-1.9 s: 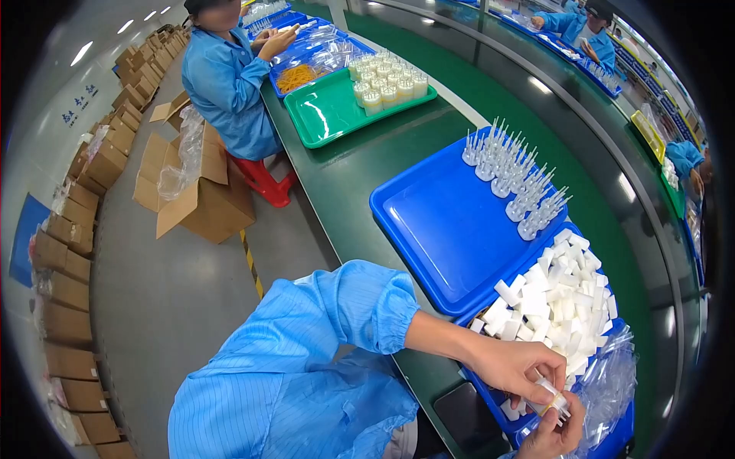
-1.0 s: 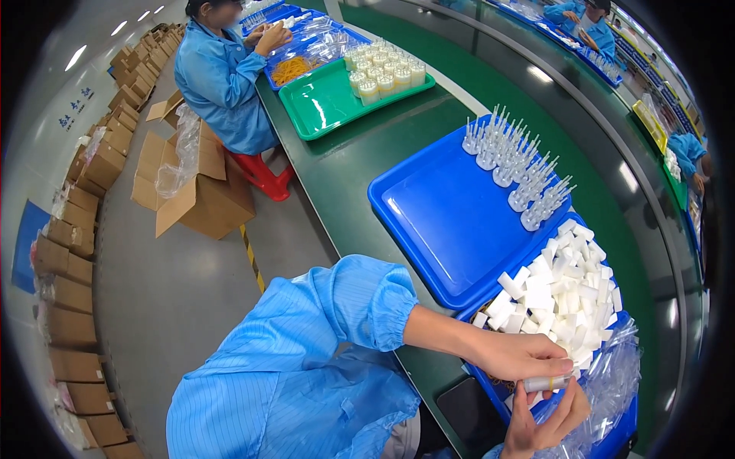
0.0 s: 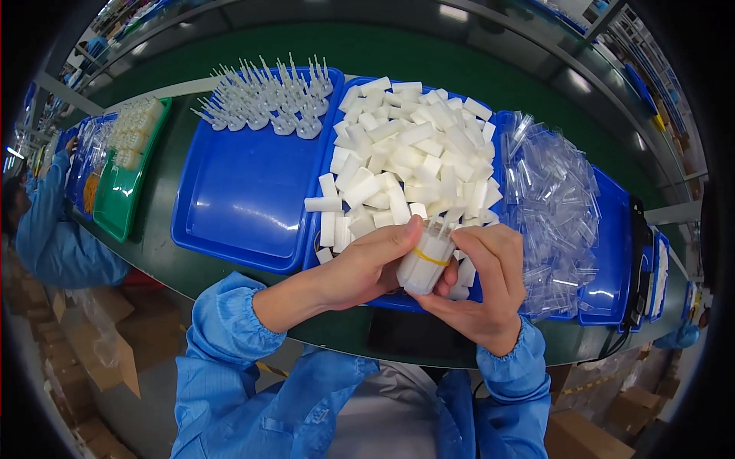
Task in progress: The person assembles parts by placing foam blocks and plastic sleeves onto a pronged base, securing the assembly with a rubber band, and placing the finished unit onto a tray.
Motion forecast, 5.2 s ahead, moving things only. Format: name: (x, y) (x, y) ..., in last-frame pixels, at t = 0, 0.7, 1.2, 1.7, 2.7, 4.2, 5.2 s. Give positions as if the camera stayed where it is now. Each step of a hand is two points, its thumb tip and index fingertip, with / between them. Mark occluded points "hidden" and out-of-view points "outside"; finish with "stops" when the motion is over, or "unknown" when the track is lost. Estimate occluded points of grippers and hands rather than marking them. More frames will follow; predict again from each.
rubber-banded foam assembly: (426, 259) (387, 236) (124, 188) (121, 163) hidden hidden hidden
pronged plastic base: (284, 119) (284, 119) (284, 119) (284, 119) (284, 119) (269, 151) (418, 211)
left hand: (413, 208)/(454, 258) (427, 252)/(415, 237) (135, 161)/(136, 170) (98, 159)/(111, 155) (123, 145)/(126, 142) (254, 167)/(255, 137) (387, 207)/(391, 182)
right hand: (424, 282)/(454, 234) (416, 304)/(466, 229) (426, 283)/(467, 223) (424, 277)/(463, 226) (432, 266)/(450, 235) (411, 283)/(397, 263) (491, 235)/(486, 219)

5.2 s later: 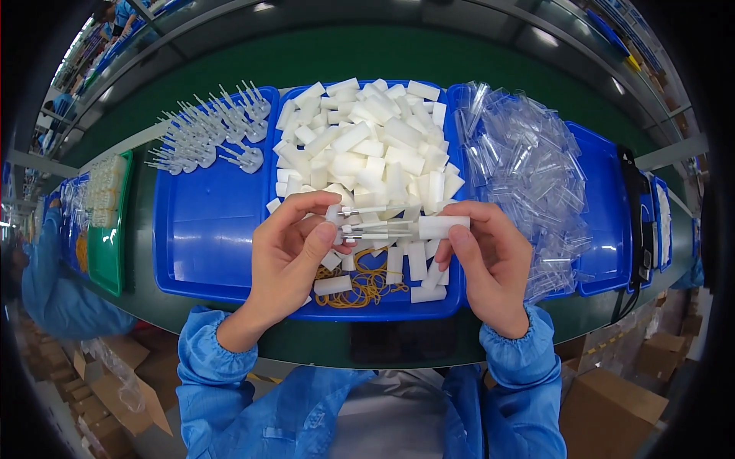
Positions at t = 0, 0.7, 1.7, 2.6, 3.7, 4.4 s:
pronged plastic base: (358, 226) (359, 226) (376, 248) (326, 200) (353, 225) (352, 223)
white foam block: (443, 227) (434, 234) (396, 259) (337, 203) (367, 238) (365, 236)
left hand: (331, 225)/(336, 195) (334, 223)/(339, 196) (371, 261)/(375, 230) (300, 197)/(317, 173) (343, 241)/(345, 202) (342, 238)/(344, 198)
right hand: (453, 231)/(445, 214) (445, 235)/(438, 216) (409, 268)/(398, 244) (357, 298)/(333, 274) (455, 219)/(443, 208) (450, 222)/(441, 210)

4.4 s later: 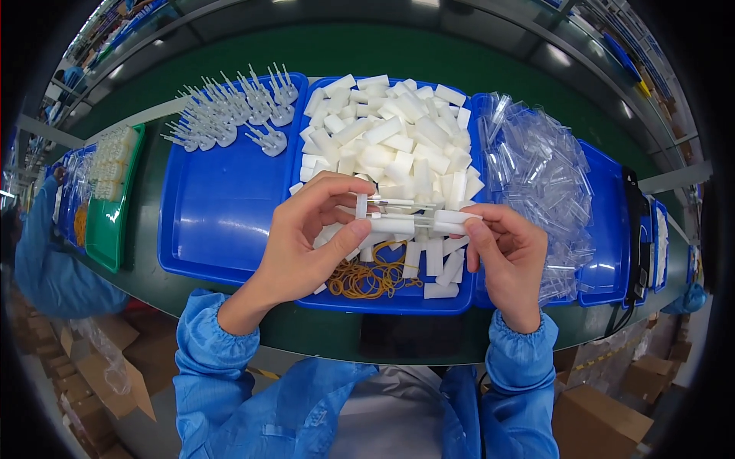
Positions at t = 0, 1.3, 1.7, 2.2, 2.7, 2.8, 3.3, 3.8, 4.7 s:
pronged plastic base: (380, 212) (397, 226) (399, 233) (337, 184) (358, 190) (360, 188) (359, 190) (370, 218) (393, 219)
white foam block: (456, 221) (432, 238) (412, 244) (352, 195) hidden hidden hidden hidden hidden
left hand: (368, 227)/(372, 188) (385, 250)/(387, 203) (387, 255)/(393, 212) (325, 172)/(341, 159) (348, 176)/(358, 166) (350, 173)/(359, 166) (349, 172)/(356, 164) (372, 205)/(368, 172) (377, 241)/(382, 200)
right hand: (470, 221)/(461, 209) (447, 245)/(442, 226) (433, 254)/(429, 233) (332, 304)/(328, 277) (326, 290)/(313, 271) (327, 288)/(321, 273) (331, 280)/(328, 257) (451, 244)/(445, 230) (452, 237)/(445, 222)

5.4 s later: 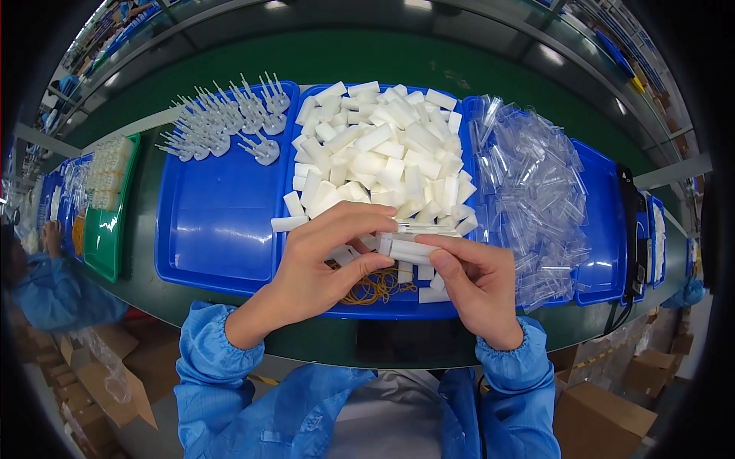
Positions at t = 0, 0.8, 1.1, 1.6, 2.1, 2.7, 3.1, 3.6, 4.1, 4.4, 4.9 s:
pronged plastic base: (399, 242) (346, 201) (351, 205) (356, 208) (381, 220) (385, 227) (387, 227) (396, 232) (398, 235) (362, 199) (358, 205)
white foam block: (415, 251) (354, 213) (358, 216) (368, 220) (392, 234) (395, 238) (398, 242) hidden hidden hidden hidden
white foam block: hidden hidden hidden (437, 233) (455, 221) (441, 231) (442, 231) (424, 245) (412, 243) (371, 208) (371, 216)
left hand: (385, 262)/(394, 225) (322, 191)/(337, 172) (331, 195)/(344, 175) (340, 215)/(349, 181) (365, 246)/(368, 197) (372, 250)/(377, 205) (372, 249)/(379, 205) (377, 253)/(388, 217) (377, 256)/(387, 212) (349, 223)/(351, 181) (345, 211)/(347, 179)
right hand: (432, 257)/(418, 239) (425, 251)/(427, 221) (406, 247)/(418, 238) (450, 239)/(445, 220) (468, 224)/(461, 203) (454, 237)/(453, 216) (454, 239)/(454, 219) (439, 253)/(438, 234) (443, 249)/(445, 234) (439, 261)/(439, 249) (442, 255)/(438, 233)

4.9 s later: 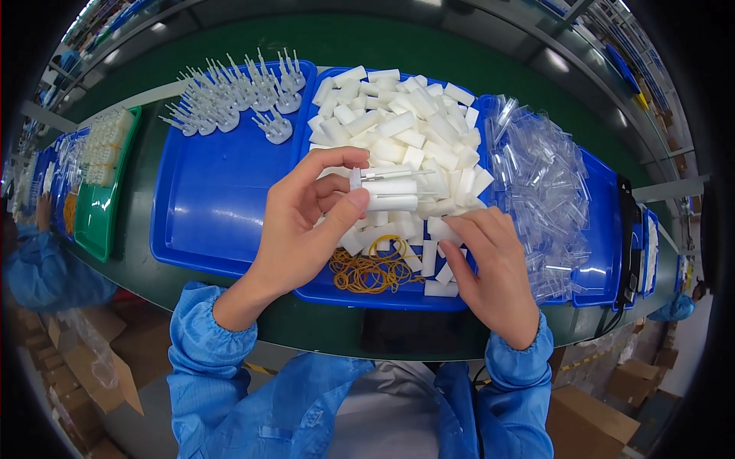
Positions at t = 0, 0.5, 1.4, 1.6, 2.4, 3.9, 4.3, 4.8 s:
pronged plastic base: (378, 190) (394, 207) (407, 218) (414, 224) (413, 216) (352, 184) (357, 191) (365, 198)
white foam block: (390, 202) (406, 221) hidden hidden hidden hidden hidden hidden
white foam block: (446, 231) (479, 216) (460, 229) (449, 237) (424, 229) hidden hidden hidden
left hand: (365, 195)/(368, 163) (379, 228)/(386, 183) (388, 242)/(397, 204) (394, 249)/(406, 214) (390, 238)/(407, 205) (343, 185)/(346, 156) (349, 193)/(352, 165) (362, 201)/(365, 171)
right hand: (453, 247)/(452, 225) (484, 224)/(480, 205) (469, 235)/(465, 218) (460, 243)/(453, 226) (467, 233)/(468, 216) (646, 428)/(644, 401) (564, 265)/(570, 249) (508, 265)/(508, 244)

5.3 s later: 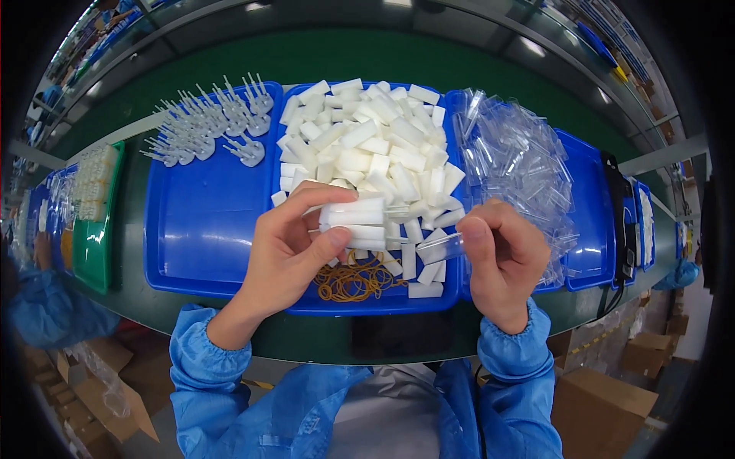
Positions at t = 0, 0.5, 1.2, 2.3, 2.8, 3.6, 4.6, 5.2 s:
pronged plastic base: (351, 223) (354, 220) (358, 232) (356, 227) (370, 226) (388, 249) (355, 232) (351, 232)
clear plastic sleeve: (441, 247) (442, 218) (414, 237) (397, 234) (421, 237) (408, 251) (373, 233) (371, 234)
clear plastic sleeve: hidden hidden hidden hidden hidden hidden (511, 249) (450, 251)
left hand: (348, 235)/(356, 199) (357, 244)/(356, 202) (364, 256)/(369, 226) (364, 254)/(368, 225) (343, 231)/(355, 190) (361, 249)/(380, 222) (340, 227)/(348, 207) (349, 239)/(359, 209)
right hand: (456, 230)/(460, 223) (450, 229)/(450, 205) (427, 250)/(427, 227) (414, 254)/(412, 227) (424, 262)/(428, 226) (408, 282)/(410, 245) (515, 266)/(509, 252) (445, 259)/(444, 230)

